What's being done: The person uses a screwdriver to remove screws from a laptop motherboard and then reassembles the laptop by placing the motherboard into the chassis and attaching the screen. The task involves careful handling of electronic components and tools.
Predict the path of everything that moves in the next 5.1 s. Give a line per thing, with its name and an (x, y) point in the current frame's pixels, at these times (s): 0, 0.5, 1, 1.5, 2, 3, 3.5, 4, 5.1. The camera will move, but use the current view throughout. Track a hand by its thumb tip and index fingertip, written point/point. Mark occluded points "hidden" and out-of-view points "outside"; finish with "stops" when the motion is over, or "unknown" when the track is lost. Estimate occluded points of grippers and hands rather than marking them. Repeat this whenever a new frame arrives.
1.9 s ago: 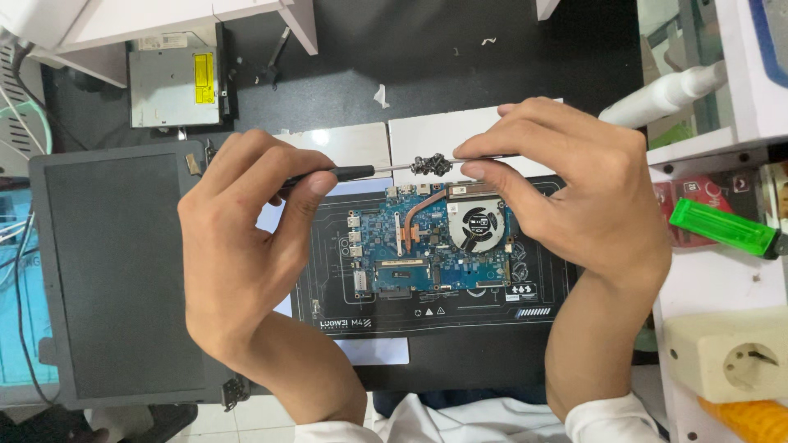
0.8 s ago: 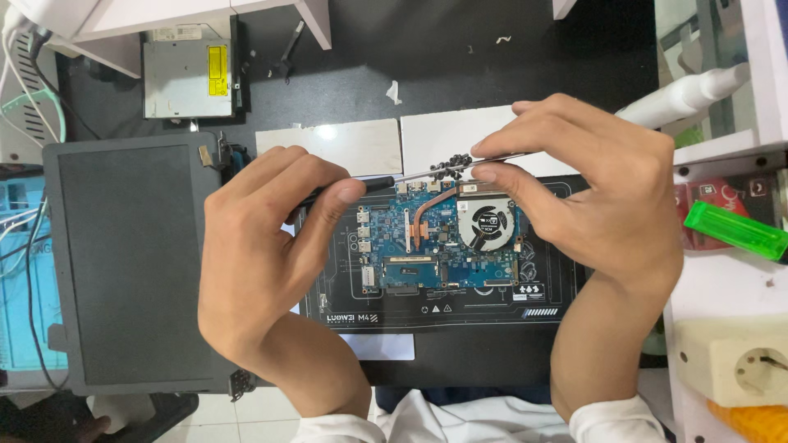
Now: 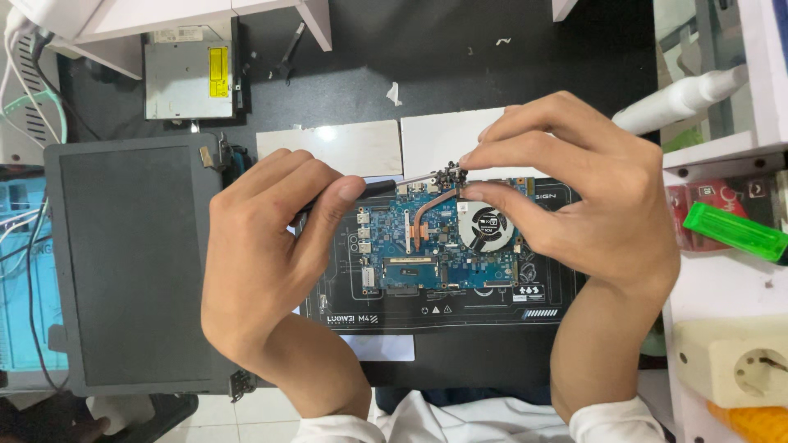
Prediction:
black-handled screwdriver: (393, 185) (393, 183) (396, 182) (390, 172) (353, 172) (361, 184) (324, 221) (367, 242) hidden
cluster of small black screws: (449, 176) (449, 172) (445, 168) (449, 155) (405, 152) (409, 159) (361, 186) hidden hidden
left hand: (359, 177)/(340, 189) (362, 178)/(349, 190) (364, 178)/(353, 184) (357, 165)/(346, 172) (309, 179)/(298, 176) (322, 204)/(291, 182) (263, 235)/(235, 216) (346, 267)/(354, 259) (389, 283)/(353, 265)
right hand: (471, 187)/(477, 154) (458, 190)/(476, 160) (450, 190)/(457, 172) (469, 158)/(489, 145) (534, 107)/(557, 110) (522, 123)/(553, 121) (462, 152)/(485, 141) (486, 175)/(518, 111) (498, 170)/(527, 111)

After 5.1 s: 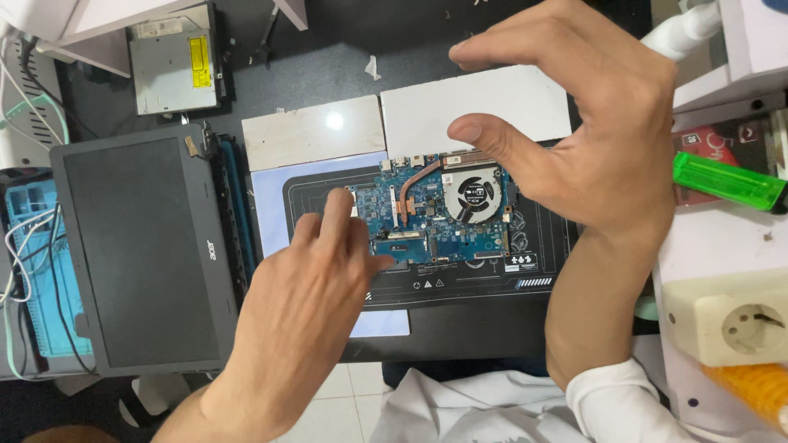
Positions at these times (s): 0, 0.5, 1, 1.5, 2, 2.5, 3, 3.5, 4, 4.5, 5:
black-handled screwdriver: hidden hidden hidden hidden (310, 239) (302, 222) (293, 230) stops
blue laptop motherboard with fan: (431, 210) (431, 210) (431, 210) (431, 210) (431, 210) (431, 210) (436, 230) (430, 221) stops
left hand: (375, 263)/(337, 247) (350, 271)/(352, 251) (349, 271)/(352, 249) (348, 274)/(348, 255) (293, 257)/(278, 268) (300, 252)/(297, 267) (378, 255)/(351, 234) (370, 264)/(342, 238) (369, 274)/(343, 241) (372, 272)/(356, 252) (365, 271)/(353, 254)
right hand: (462, 135)/(485, 68) (461, 134)/(484, 67) (461, 130)/(486, 67) (465, 130)/(485, 67) (483, 99)/(491, 82) (495, 108)/(529, 120) (512, 212)/(539, 210) (505, 250)/(539, 206) (505, 253)/(531, 203) (495, 252)/(513, 209) (501, 250)/(513, 214)

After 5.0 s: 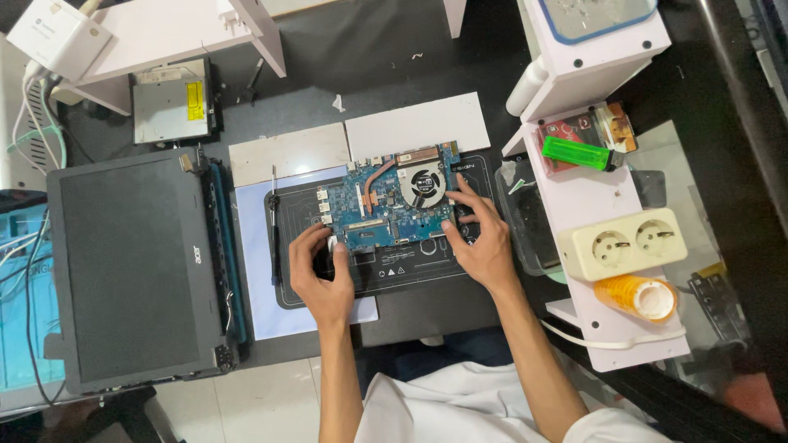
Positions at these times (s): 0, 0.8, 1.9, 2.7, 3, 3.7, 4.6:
black Acer laptop screen: (134, 268) (134, 268) (134, 268) (134, 268) (134, 268) (152, 253) (80, 267)
left hand: (338, 244)/(327, 230) (335, 240)/(335, 234) (337, 234)/(332, 220) (338, 229)/(339, 234) (290, 262)/(284, 256) (203, 344)/(158, 368) (126, 400)/(77, 429)
right hand: (445, 224)/(450, 193) (449, 221)/(449, 203) (454, 212)/(454, 197) (468, 208)/(471, 214) (472, 206)/(478, 222) (251, 208)/(257, 198) (152, 169)/(127, 139)

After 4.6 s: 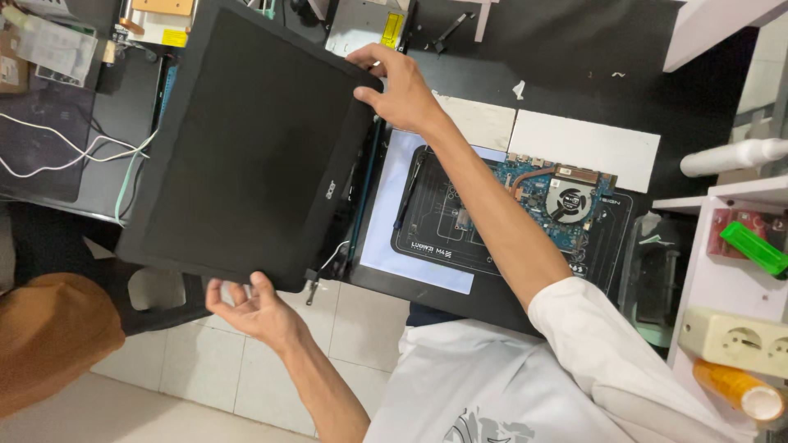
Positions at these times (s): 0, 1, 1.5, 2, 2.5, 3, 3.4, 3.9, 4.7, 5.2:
blue laptop motherboard with fan: (550, 199) (550, 199) (522, 219) (524, 225) (447, 242) (288, 189) (287, 173) (259, 170) (219, 168) (219, 168)
black Acer laptop screen: (252, 145) (478, 126) (583, 95) (546, 97) (551, 93) (526, 111) (527, 140) (511, 159) (522, 158) (524, 163)
laptop keyboard palmrest with metal backplate: hidden (318, 196) (318, 196) (318, 196) (318, 196) (318, 196) (318, 196) (318, 196) (323, 197) (331, 186)
left hand: (258, 271)/(217, 275) (299, 222)/(304, 205) (485, 225)/(437, 194) (514, 210)/(477, 169) (407, 236)/(388, 220) (255, 223)/(243, 213) (257, 206)/(244, 201) (228, 203)/(224, 195) (360, 211)/(337, 194) (327, 191)/(305, 188)
right hand: (354, 92)/(349, 58) (614, 135)/(603, 129) (707, 151)/(688, 148) (676, 141)/(659, 157) (671, 137)/(653, 135) (635, 147)/(627, 133) (628, 171)/(620, 164) (610, 181)/(600, 184) (618, 190)/(608, 192) (620, 191)/(609, 189)

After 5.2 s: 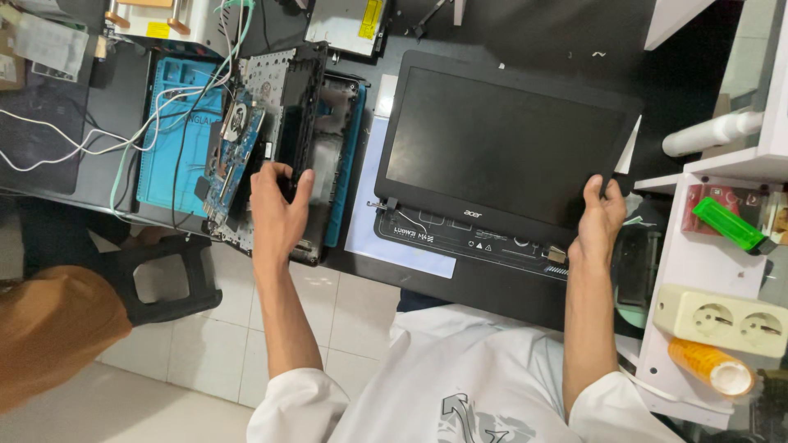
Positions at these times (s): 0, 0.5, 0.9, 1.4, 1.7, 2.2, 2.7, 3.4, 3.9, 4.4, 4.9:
laptop keyboard palmrest with metal backplate: (277, 141) (275, 141) (280, 156) (293, 160) (294, 161) (292, 165) (275, 170) (261, 169) (216, 138) (213, 128) (234, 145)
left hand: (310, 176)/(289, 175) (310, 185)/(284, 169) (341, 195)/(321, 182) (353, 197)/(332, 184) (354, 198)/(334, 185) (353, 196)/(336, 184) (352, 197)/(333, 185) (334, 190)/(317, 180) (251, 161)/(237, 149) (239, 155)/(224, 138) (296, 167)/(281, 138)
right hand: (596, 172)/(586, 172) (594, 172)/(584, 176) (594, 173)/(585, 171) (594, 175)/(584, 176) (593, 174)/(585, 176) (595, 176)/(586, 180) (598, 174)/(588, 177) (599, 175)/(590, 185) (595, 175)/(590, 191) (593, 175)/(585, 179) (595, 175)/(587, 182)

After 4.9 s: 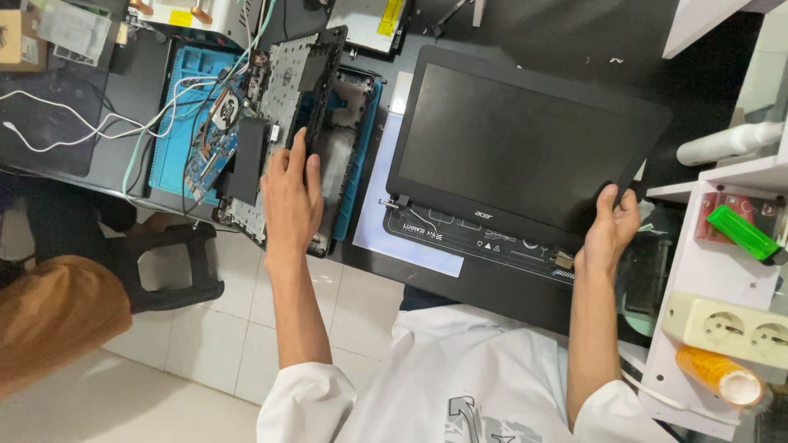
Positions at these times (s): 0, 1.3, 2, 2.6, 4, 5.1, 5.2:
black Acer laptop screen: (522, 145) (520, 155) (516, 158) (515, 161) (507, 156) stops
laptop keyboard palmrest with metal backplate: (286, 126) (294, 149) (248, 102) (281, 107) (259, 81) (233, 94) (240, 95)
black laptop bottom case: (337, 160) (337, 160) (337, 160) (337, 160) (304, 134) (336, 136) (340, 140)
left hand: (314, 160)/(302, 130) (345, 179)/(327, 149) (245, 133)/(233, 106) (306, 151)/(291, 118) (256, 122)/(242, 81) (209, 93)/(201, 56) (217, 98)/(210, 60)
right hand: (611, 183)/(603, 190) (599, 186)/(601, 183) (594, 188)/(602, 185) (590, 193)/(621, 187) (327, 158)/(341, 140) (355, 167)/(362, 141) (363, 170)/(367, 141)

